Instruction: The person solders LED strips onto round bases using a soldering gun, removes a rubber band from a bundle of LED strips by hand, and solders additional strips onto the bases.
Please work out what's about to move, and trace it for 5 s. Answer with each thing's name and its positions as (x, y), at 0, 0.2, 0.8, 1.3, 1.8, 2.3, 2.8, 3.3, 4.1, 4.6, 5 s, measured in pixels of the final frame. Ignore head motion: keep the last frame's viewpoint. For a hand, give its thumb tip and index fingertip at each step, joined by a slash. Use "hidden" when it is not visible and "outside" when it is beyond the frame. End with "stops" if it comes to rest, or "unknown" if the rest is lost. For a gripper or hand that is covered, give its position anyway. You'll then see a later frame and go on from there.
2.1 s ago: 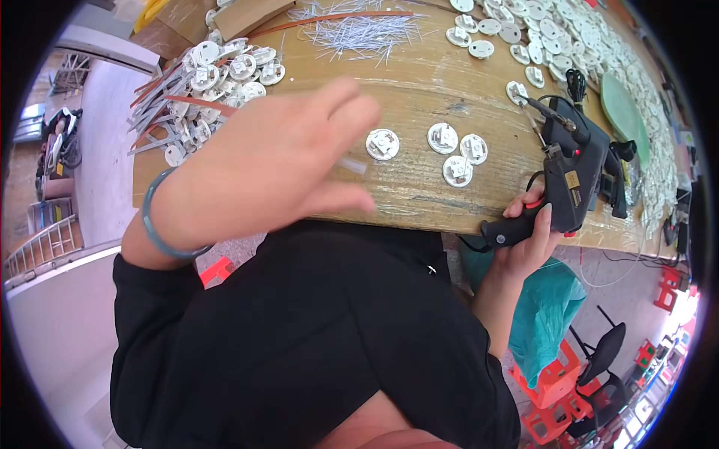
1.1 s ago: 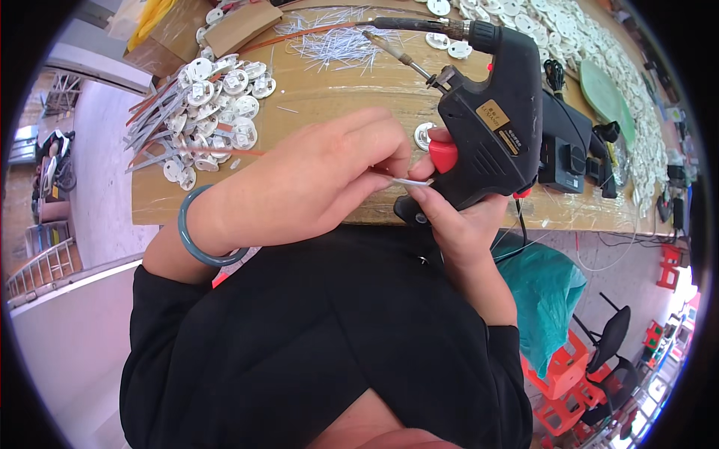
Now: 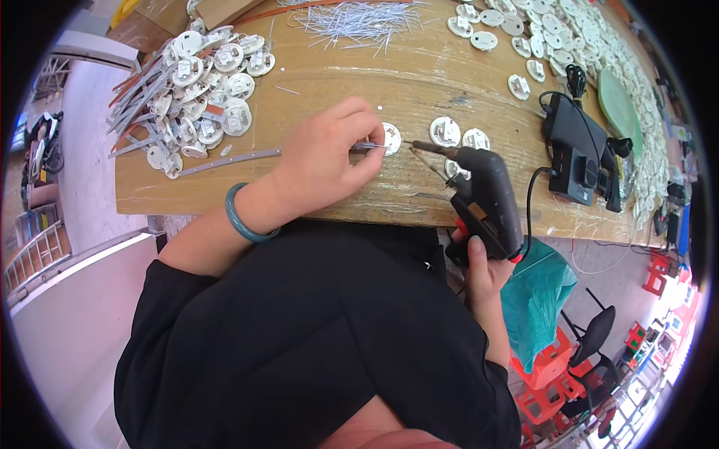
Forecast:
black soldering gun: (488, 202) (483, 203) (473, 203) (471, 206) (485, 206) (483, 205) (496, 195) (505, 188) (498, 170) (497, 173) (486, 182)
LED strip with orange backing: (270, 153) (273, 154) (274, 154) (274, 154) (274, 154) (275, 154) (264, 154) (248, 154) (251, 159) (248, 165) (241, 162)
left hand: (376, 148)/(371, 145) (376, 152)/(369, 148) (377, 156)/(371, 150) (377, 155)/(371, 151) (378, 154)/(371, 150) (379, 156)/(372, 152) (377, 148)/(375, 143) (381, 157)/(389, 153) (373, 134)/(379, 129) (376, 137)/(374, 134) (379, 131)/(371, 128)
right hand: (468, 237)/(484, 213) (465, 239)/(479, 214) (457, 239)/(475, 212) (454, 241)/(474, 218) (460, 240)/(478, 219) (461, 238)/(479, 216) (473, 229)/(489, 204) (483, 221)/(490, 195) (476, 205)/(476, 178) (475, 209)/(477, 181) (460, 221)/(480, 194)

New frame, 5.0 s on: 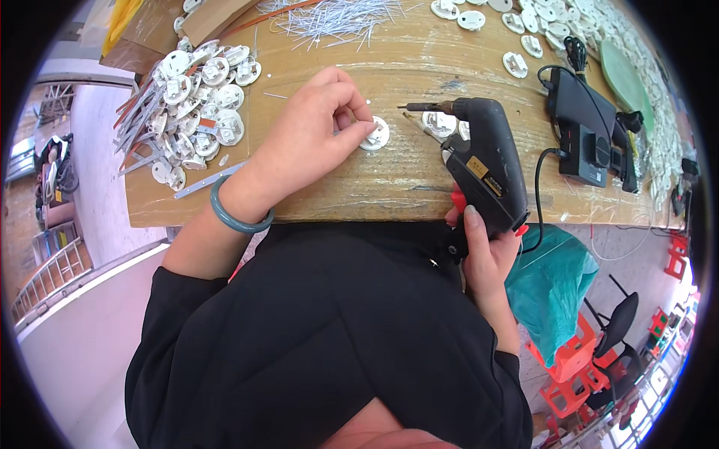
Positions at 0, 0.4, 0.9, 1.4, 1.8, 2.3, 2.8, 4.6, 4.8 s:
black soldering gun: (488, 168) (473, 173) (473, 170) (471, 169) (469, 168) (473, 168) (486, 167) (540, 131) (552, 125)
LED strip with orange backing: (234, 171) (196, 188) (287, 150) (290, 147) (290, 147) (290, 148) (291, 147) (125, 214) (60, 186)
round white base: (374, 134) (373, 134) (370, 136) (370, 137) (369, 137) (370, 137) (371, 136) (295, 185) (146, 81)
left hand: (368, 125)/(360, 123) (366, 123)/(357, 120) (367, 126)/(359, 120) (366, 126)/(358, 123) (365, 125)/(357, 123) (367, 125)/(359, 122) (370, 127)/(360, 123) (281, 206)/(299, 154) (150, 100)/(153, 66)
right hand: (462, 212)/(483, 181) (451, 220)/(473, 188) (455, 216)/(473, 186) (454, 215)/(467, 186) (453, 217)/(466, 185) (455, 216)/(469, 184) (464, 210)/(483, 179) (499, 178)/(492, 128) (529, 174)/(523, 131)

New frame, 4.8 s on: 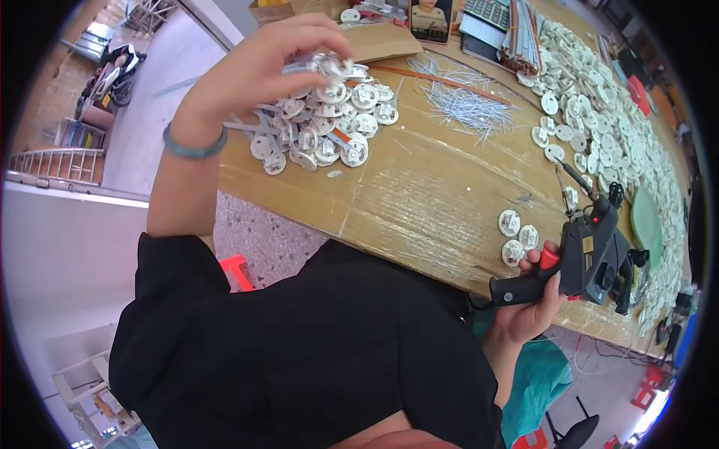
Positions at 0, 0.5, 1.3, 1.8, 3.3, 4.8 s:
black soldering gun: (582, 249) (590, 275) (587, 273) (589, 278) (567, 240) (566, 271)
LED strip with orange backing: (440, 80) (440, 80) (444, 125) (445, 153) (407, 197) (414, 194)
round white base: (333, 67) (398, 108) hidden hidden hidden hidden
left hand: (324, 85)/(349, 61) (407, 93)/(420, 82) (506, 78)/(506, 74) (521, 227)/(516, 190) (489, 247)/(501, 245) (497, 268)/(520, 261)
right hand: (557, 278)/(562, 248) (570, 295)/(578, 271) (564, 293)/(574, 269) (565, 296)/(575, 273) (515, 256)/(540, 234) (541, 291)/(550, 270)

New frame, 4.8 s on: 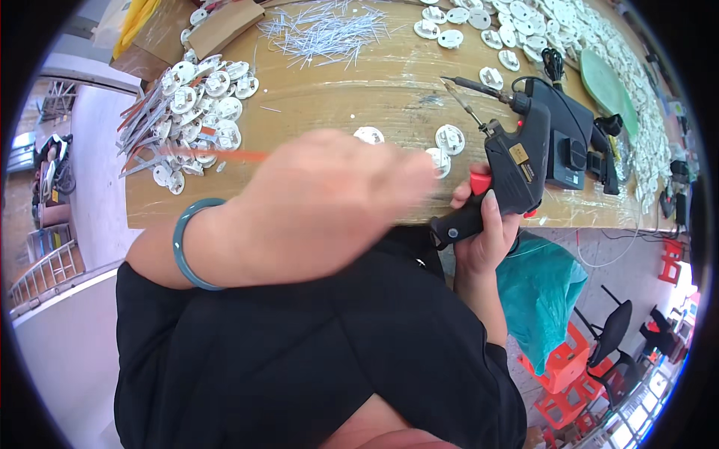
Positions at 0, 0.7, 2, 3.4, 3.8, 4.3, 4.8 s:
black soldering gun: (515, 163) (465, 197) (472, 200) (492, 194) (492, 191) (474, 187) (468, 179)
LED strip with orange backing: (249, 156) (279, 218) (279, 219) (299, 200) (294, 201) (294, 205) (299, 198)
left hand: (384, 191)/(410, 172) (362, 151)/(356, 148) (361, 154)/(356, 150) (359, 156)/(376, 132) (355, 156)/(352, 149) (372, 135)/(364, 130) (368, 134)/(361, 128)
right hand: (488, 196)/(493, 167) (446, 236)/(465, 207) (447, 237)/(467, 209) (472, 223)/(472, 202) (474, 220)/(473, 199) (451, 224)/(474, 198) (446, 219)/(464, 195)

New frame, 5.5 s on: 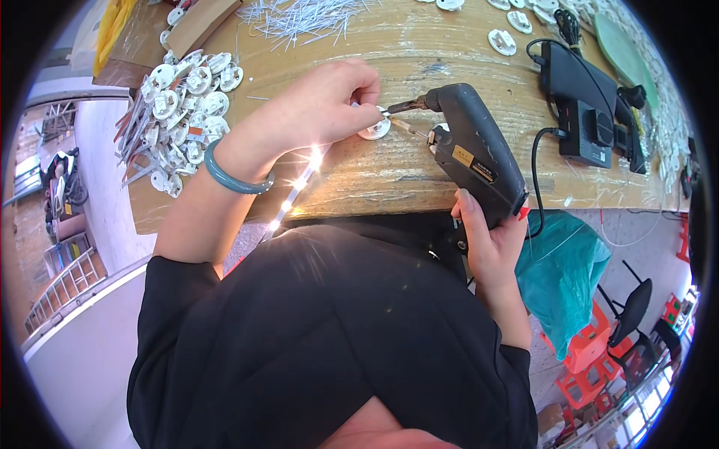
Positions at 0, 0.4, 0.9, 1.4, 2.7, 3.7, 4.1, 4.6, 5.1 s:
black soldering gun: (476, 155) (474, 153) (476, 153) (497, 152) (479, 106) (588, 128) (585, 134) stops
LED strip with orange backing: (298, 187) (297, 187) (297, 188) (297, 188) (243, 246) (121, 148) (125, 150) (130, 152) (130, 152)
round white base: (375, 123) (376, 123) (375, 123) (376, 123) (371, 169) (151, 142) (156, 159) (163, 180) (163, 180)
left hand: (364, 112)/(355, 107) (365, 111)/(356, 107) (366, 111)/(357, 107) (368, 112)/(356, 108) (362, 199)/(381, 148) (170, 143)/(154, 119) (164, 113)/(149, 91) (441, 150)/(478, 98) (395, 101)/(399, 57)
right hand: (456, 201)/(476, 170) (456, 198)/(476, 167) (460, 199)/(480, 167) (470, 195)/(490, 164) (430, 173)/(453, 116) (549, 168)/(565, 131) (546, 170)/(560, 135) (550, 174)/(560, 133) (552, 178)/(555, 135)

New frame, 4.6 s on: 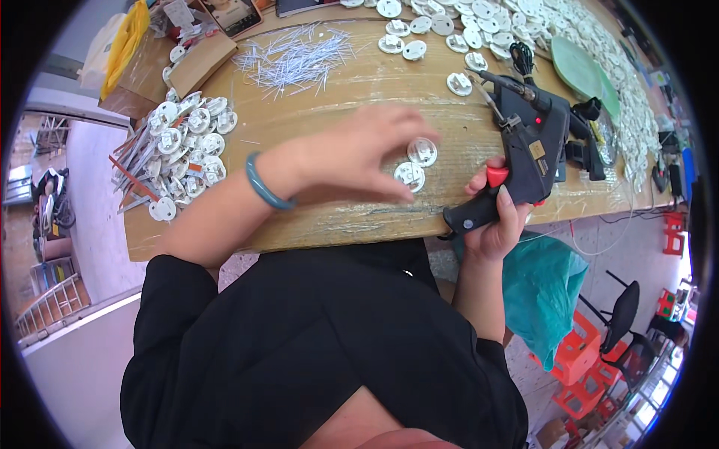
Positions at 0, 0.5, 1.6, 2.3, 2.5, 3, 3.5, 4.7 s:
black soldering gun: (528, 155) (529, 158) (477, 158) (451, 141) (451, 143) (446, 139) stops
round white base: (422, 152) (422, 152) (335, 157) (309, 167) (308, 166) (311, 160) (312, 159) (309, 151)
left hand: (404, 186)/(433, 139) (364, 147)/(367, 109) (315, 172)/(331, 154) (313, 168)/(318, 161) (316, 163)/(318, 157) (323, 169)/(327, 143) (317, 160)/(317, 152) (319, 158)/(324, 143)
right hand: (500, 195)/(508, 158) (502, 198)/(504, 161) (455, 195)/(452, 162) (432, 185)/(432, 150) (429, 188)/(431, 150) stops

